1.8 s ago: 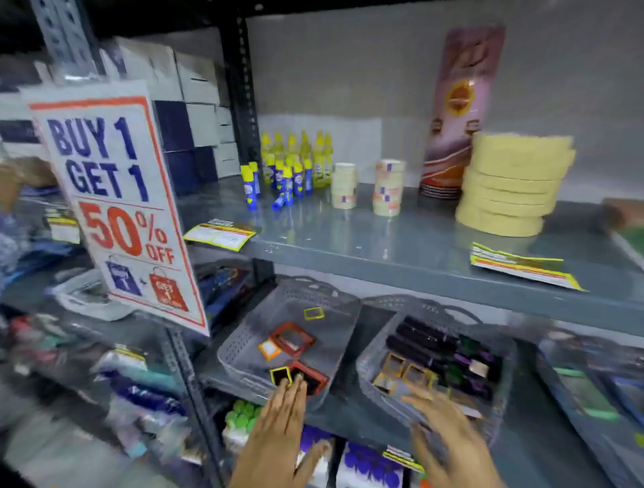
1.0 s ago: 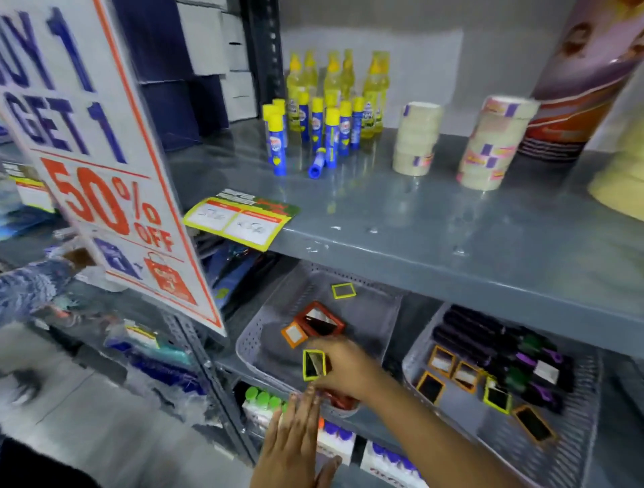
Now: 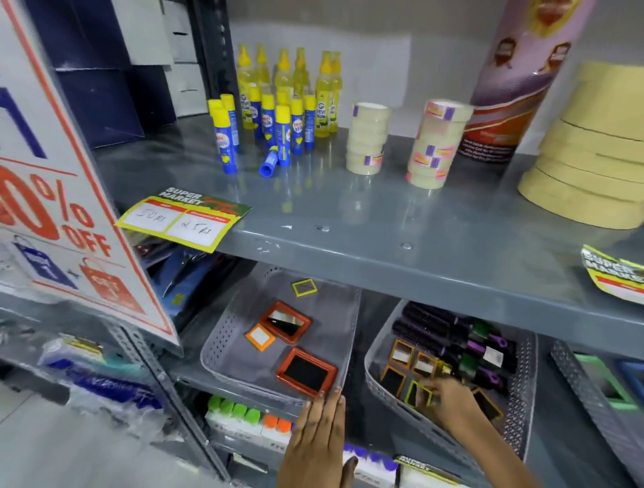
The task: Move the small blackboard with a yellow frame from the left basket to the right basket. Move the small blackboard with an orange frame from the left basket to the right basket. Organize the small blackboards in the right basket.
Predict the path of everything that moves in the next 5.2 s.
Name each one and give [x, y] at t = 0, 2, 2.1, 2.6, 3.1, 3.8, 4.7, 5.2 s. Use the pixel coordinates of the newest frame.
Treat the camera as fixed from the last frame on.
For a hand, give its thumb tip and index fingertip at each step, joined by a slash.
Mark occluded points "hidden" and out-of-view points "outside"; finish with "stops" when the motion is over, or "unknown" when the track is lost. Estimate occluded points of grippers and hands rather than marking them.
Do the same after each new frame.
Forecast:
small orange-framed blackboard: [260, 337] [446, 414] [453, 419] stops
small yellow-framed blackboard: [304, 288] [304, 288] [304, 288] [304, 288] [307, 284] [471, 431] [485, 435] [485, 435]
left hand: [356, 463]/[338, 402] [318, 440]/[299, 395] [319, 442]/[300, 392] [312, 434]/[290, 392] [301, 435]/[286, 401] [308, 435]/[286, 394] [356, 451]/[338, 392] [401, 443]/[398, 401]
right hand: [442, 409]/[421, 411] [458, 428]/[464, 430] [457, 411]/[464, 422] [291, 293]/[299, 291] [298, 298]/[300, 303] [486, 442]/[490, 440] [495, 405]/[495, 405] [488, 396]/[488, 394]

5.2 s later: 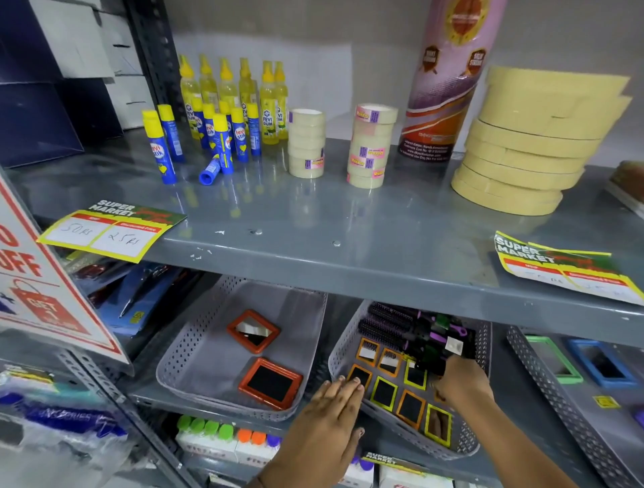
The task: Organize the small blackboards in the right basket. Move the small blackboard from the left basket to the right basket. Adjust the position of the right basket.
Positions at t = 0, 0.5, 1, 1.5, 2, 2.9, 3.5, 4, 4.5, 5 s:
red-framed blackboard: [270, 382] [270, 382] [270, 382] [260, 379] [315, 351] [618, 447] hidden hidden hidden outside
red-framed blackboard: [253, 331] [253, 331] [253, 331] [254, 330] [253, 330] [253, 330] [253, 330] [253, 331] [258, 324] [528, 352]
left hand: [363, 438]/[361, 398] [359, 397]/[358, 397] [373, 408]/[369, 398] [244, 339]/[233, 350] [243, 371]/[236, 333] outside [491, 449]/[471, 384] [276, 426]/[269, 388] [284, 425]/[270, 392] [467, 444]/[459, 386]
right hand: [448, 384]/[448, 382] [464, 448]/[472, 416] [487, 408]/[492, 379] [279, 388]/[274, 376] [323, 391]/[327, 368] [643, 460]/[634, 454] [563, 393]/[576, 377] [271, 350]/[270, 342] [255, 349]/[269, 318] [513, 381]/[532, 374]

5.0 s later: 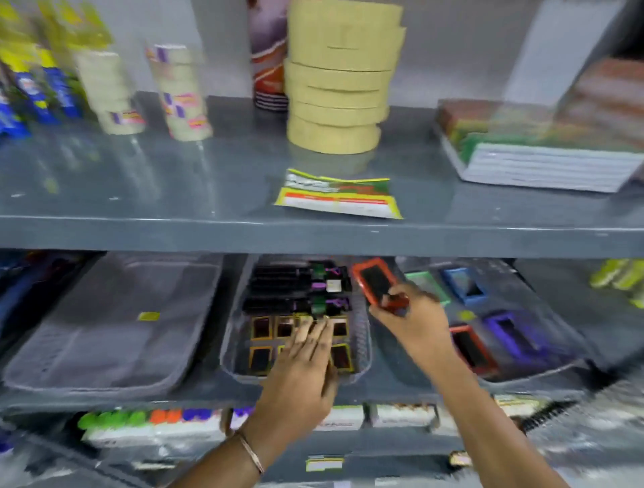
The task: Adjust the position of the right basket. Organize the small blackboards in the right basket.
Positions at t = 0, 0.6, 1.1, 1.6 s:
red-framed blackboard: [379, 284] [481, 345] [497, 347] [497, 347]
left hand: [331, 373]/[327, 325] [413, 383]/[400, 339] [472, 358]/[441, 336] [429, 340]/[430, 322]
right hand: [372, 312]/[388, 303] [489, 361]/[490, 356] [576, 337]/[572, 333] [589, 364]/[574, 346]

